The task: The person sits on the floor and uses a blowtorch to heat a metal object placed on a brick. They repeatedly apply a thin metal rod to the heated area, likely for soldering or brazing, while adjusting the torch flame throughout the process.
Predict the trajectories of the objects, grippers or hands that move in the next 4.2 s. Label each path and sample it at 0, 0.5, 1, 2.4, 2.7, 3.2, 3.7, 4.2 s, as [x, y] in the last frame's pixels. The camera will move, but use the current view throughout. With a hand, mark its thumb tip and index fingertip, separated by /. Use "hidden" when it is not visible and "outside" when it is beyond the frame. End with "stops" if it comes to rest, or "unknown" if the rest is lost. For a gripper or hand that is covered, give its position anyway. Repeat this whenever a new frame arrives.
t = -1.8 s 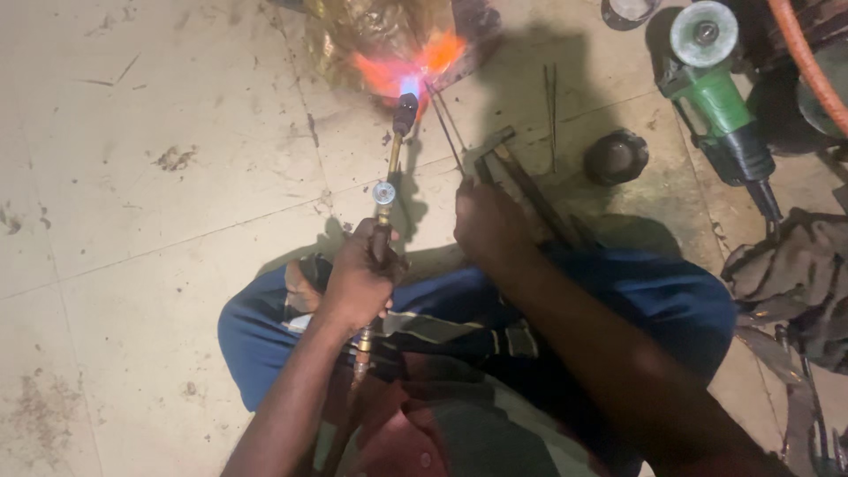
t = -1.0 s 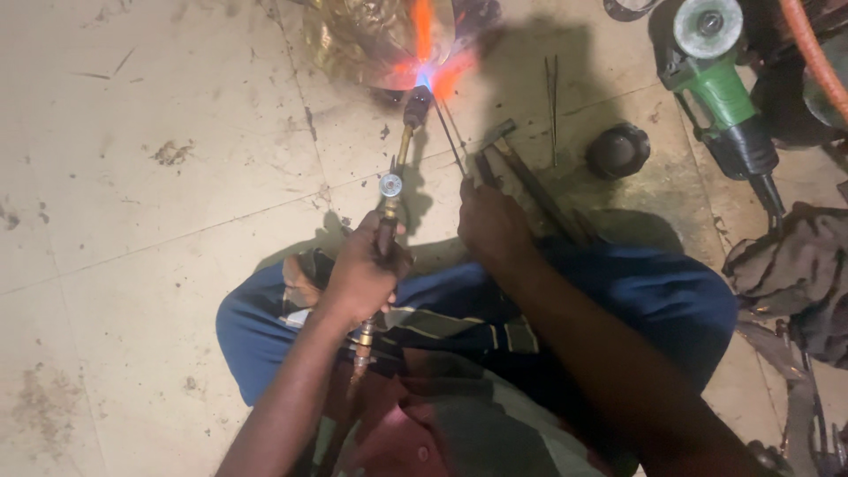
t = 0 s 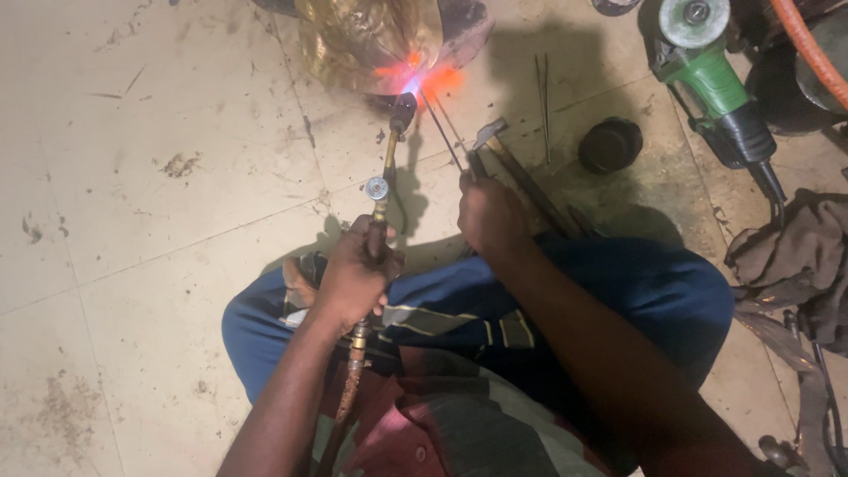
brass gas blowtorch: [382, 203] [381, 203] [378, 201] [373, 150] [385, 132] [376, 148] [363, 155] [363, 157]
thin metal rod with looped end: [456, 160] [458, 162] [467, 159] [481, 96] [382, 73] [518, 67] [518, 96] [516, 98]
left hand: [400, 257]/[392, 235] [398, 258]/[391, 235] [397, 258]/[388, 234] [386, 213]/[388, 192] [402, 197]/[399, 196] [385, 216]/[390, 196] [377, 227]/[377, 205] [377, 237]/[379, 209]
right hand: [467, 198]/[465, 179] [467, 191]/[468, 186] [474, 180]/[475, 183] [492, 140]/[467, 103] [363, 140]/[372, 99] [542, 111]/[531, 88] [539, 114]/[531, 102] [535, 113]/[528, 100]

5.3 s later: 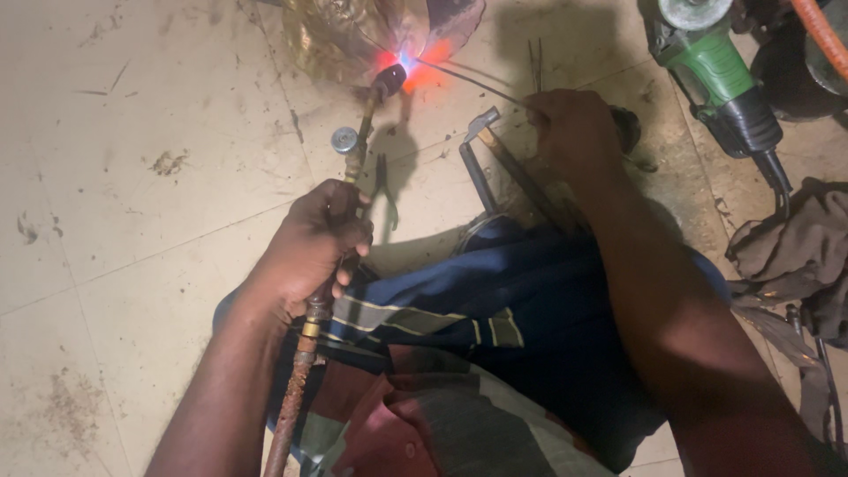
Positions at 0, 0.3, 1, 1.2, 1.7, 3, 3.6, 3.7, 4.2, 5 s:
thin metal rod with looped end: [511, 99] [513, 98] [498, 110] [498, 110] [498, 110] [502, 105] stops
right hand: [532, 113]/[526, 103] [536, 116]/[529, 103] [522, 129]/[511, 116] [525, 128]/[517, 121] [520, 128]/[513, 116] [522, 116]/[525, 117] [534, 125]/[518, 102] stops

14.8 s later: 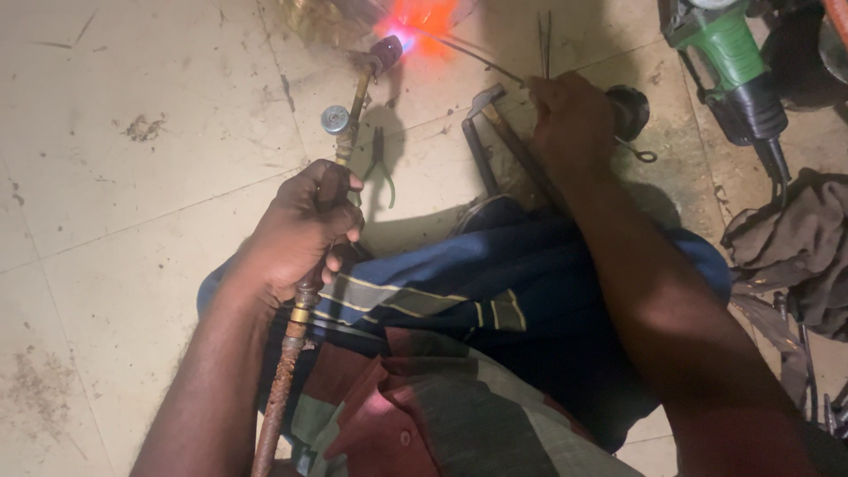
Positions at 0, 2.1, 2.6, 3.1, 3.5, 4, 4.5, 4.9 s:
thin metal rod with looped end: [519, 81] [491, 18] [520, 74] [528, 70] [530, 68] stops
right hand: [537, 100]/[531, 86] [510, 15]/[513, 16] [544, 87]/[535, 79] [556, 88]/[539, 73] [560, 86]/[542, 71] [556, 85]/[543, 69] stops

